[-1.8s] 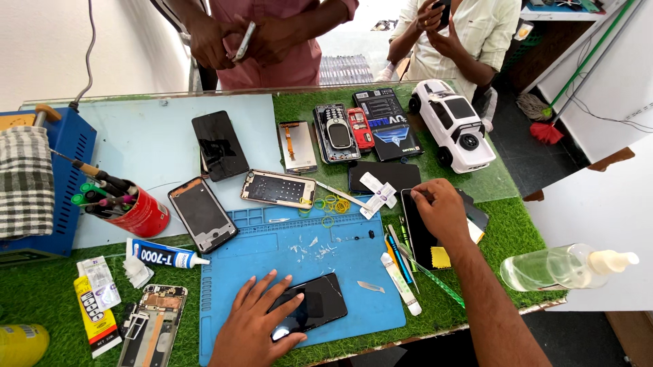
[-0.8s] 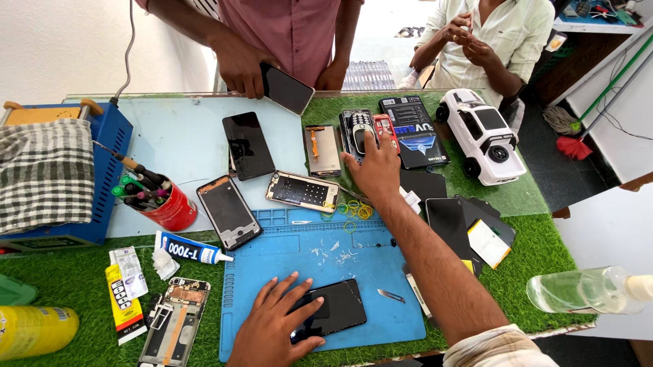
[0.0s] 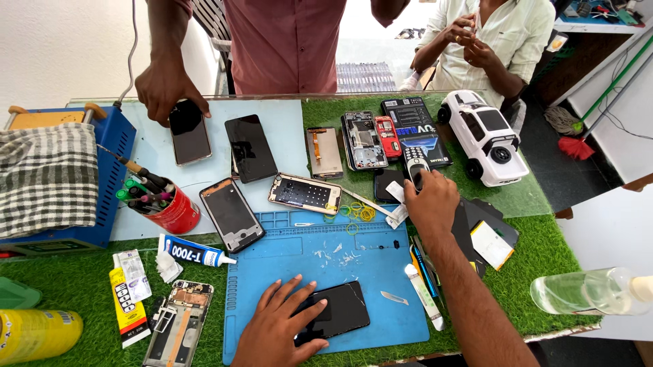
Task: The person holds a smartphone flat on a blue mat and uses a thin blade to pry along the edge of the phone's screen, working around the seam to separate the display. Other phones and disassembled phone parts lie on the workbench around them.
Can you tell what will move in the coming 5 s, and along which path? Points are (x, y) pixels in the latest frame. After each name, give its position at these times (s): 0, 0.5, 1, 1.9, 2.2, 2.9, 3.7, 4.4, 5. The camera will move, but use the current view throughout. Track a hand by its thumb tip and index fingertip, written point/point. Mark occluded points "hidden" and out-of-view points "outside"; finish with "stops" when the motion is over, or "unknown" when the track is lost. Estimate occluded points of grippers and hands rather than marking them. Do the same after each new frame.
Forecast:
silver phone chassis with exposed internals: (363, 140) (363, 140) (364, 140) (389, 135) (400, 143) (398, 166) (327, 167) (314, 171) (314, 171)
dark blue smartphone: hidden hidden hidden (360, 141) (360, 141) (360, 141) (360, 141) (358, 141) (374, 138)
right hand: (405, 178)/(421, 164) (333, 178)/(329, 163) (362, 168)/(357, 157) (399, 163)/(399, 152) (412, 163)/(407, 155) (421, 181)/(419, 168) (352, 184)/(340, 173) (344, 158)/(355, 135) (380, 149)/(381, 134)

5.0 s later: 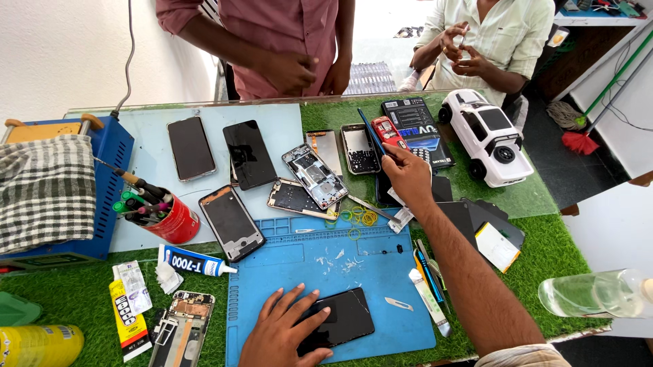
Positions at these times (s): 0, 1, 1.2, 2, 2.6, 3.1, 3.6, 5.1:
thin metal blade: (398, 304) (398, 304) (398, 304) (398, 304) (398, 304) (398, 304) (398, 304) (382, 308)
right hand: (380, 152)/(382, 136) (384, 168)/(381, 160) (393, 168)/(383, 160) (387, 147)/(383, 138) (393, 152)/(387, 146) (445, 269)/(444, 263) (439, 282)/(439, 276) (380, 306)/(381, 303)

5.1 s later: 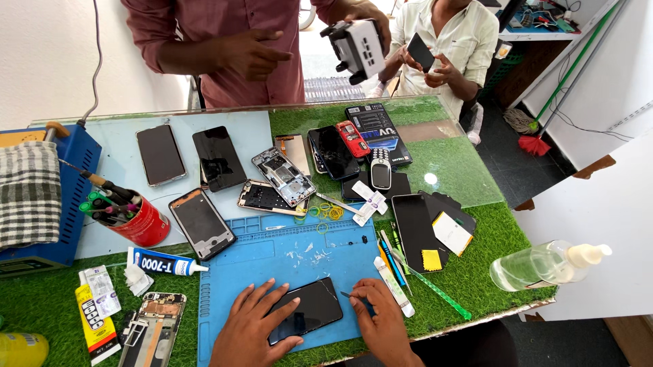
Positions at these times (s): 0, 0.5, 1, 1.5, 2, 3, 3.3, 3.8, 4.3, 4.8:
thin metal blade: (351, 297) (343, 298) (341, 300) (340, 299) (356, 286) (419, 172) (400, 203) (371, 249) (346, 290) (343, 290)
right hand: (353, 299)/(354, 297) (348, 304)/(350, 299) (346, 306)/(347, 302) (345, 306)/(346, 302) (360, 289)/(360, 287) (429, 176)/(423, 173) (421, 188)/(412, 183) (393, 223)/(387, 220) (353, 295)/(353, 294) (355, 289)/(355, 284)

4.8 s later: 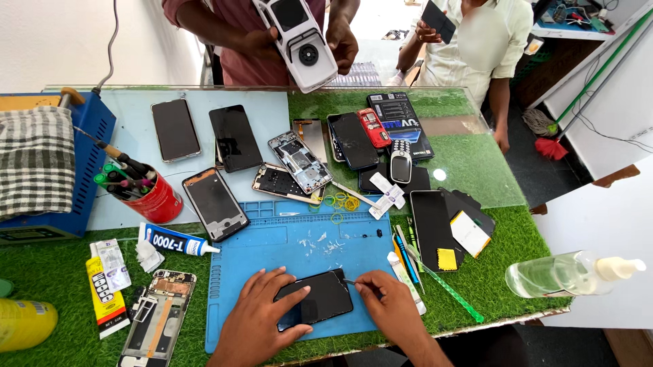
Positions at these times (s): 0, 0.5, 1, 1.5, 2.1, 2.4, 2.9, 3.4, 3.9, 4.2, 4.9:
black smartphone with cracked screen: (312, 299) (314, 299) (305, 312) (305, 305) (268, 337) (262, 339) (308, 318) (315, 312) stops
thin metal blade: (353, 282) (371, 280) (354, 267) (349, 278) (319, 305) (319, 273) (341, 259) (344, 259) (344, 255) (375, 266) (368, 269)
left hand: (310, 333)/(307, 290) (310, 336)/(308, 285) (295, 347)/(299, 302) (294, 341)/(296, 295) outside/(257, 332) outside/(252, 332) (298, 350)/(302, 310) (305, 346)/(306, 306) (307, 344)/(307, 302) stops
right hand: (362, 282)/(363, 276) (379, 286)/(377, 279) (364, 267)/(359, 264) (352, 281)/(351, 276) (325, 311)/(324, 305) (324, 278)/(322, 273) (351, 262)/(348, 258) (355, 264)/(351, 259) (355, 258)/(349, 255) (385, 266)/(379, 262) (381, 264)/(374, 263)

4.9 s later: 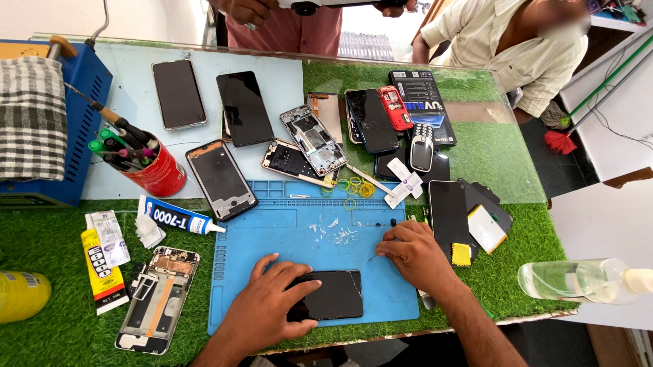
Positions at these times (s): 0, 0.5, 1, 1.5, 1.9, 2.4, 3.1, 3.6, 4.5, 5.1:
black smartphone with cracked screen: (322, 295) (324, 295) (321, 294) (319, 295) (320, 296) (321, 294) (322, 291) (322, 291) (316, 295) (305, 296)
thin metal blade: (374, 256) (376, 243) (369, 241) (361, 238) (355, 236) (382, 244) (358, 269) (355, 270) stops
left hand: (312, 328)/(315, 286) (313, 328)/(316, 286) (310, 328)/(315, 283) (308, 328)/(312, 285) (311, 329)/(313, 286) (311, 327)/(313, 284) (312, 325)/(317, 281) (313, 326)/(315, 285) (328, 314)/(328, 280) (377, 337)/(381, 323)
right hand: (387, 252)/(380, 250) (386, 243)/(379, 240) (375, 245)/(369, 243) (372, 242)/(366, 238) (367, 234)/(361, 233) (381, 251)/(384, 243) (367, 276)/(365, 269) (363, 273)/(358, 271) (363, 276)/(358, 271) (360, 288)/(357, 268)

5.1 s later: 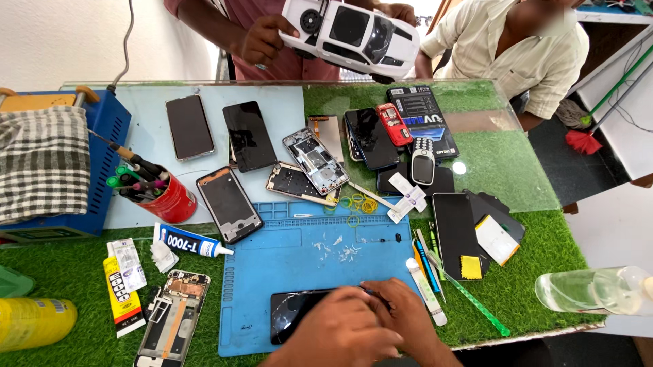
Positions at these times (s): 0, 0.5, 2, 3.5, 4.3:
left hand: (389, 356)/(392, 341) (332, 349)/(324, 299) (337, 346)/(332, 301) (331, 342)/(327, 298) (333, 343)/(329, 298)
right hand: (371, 304)/(367, 284) (375, 297)/(373, 290) (373, 312)/(361, 295) (364, 280)/(363, 281) (377, 290)/(378, 294)

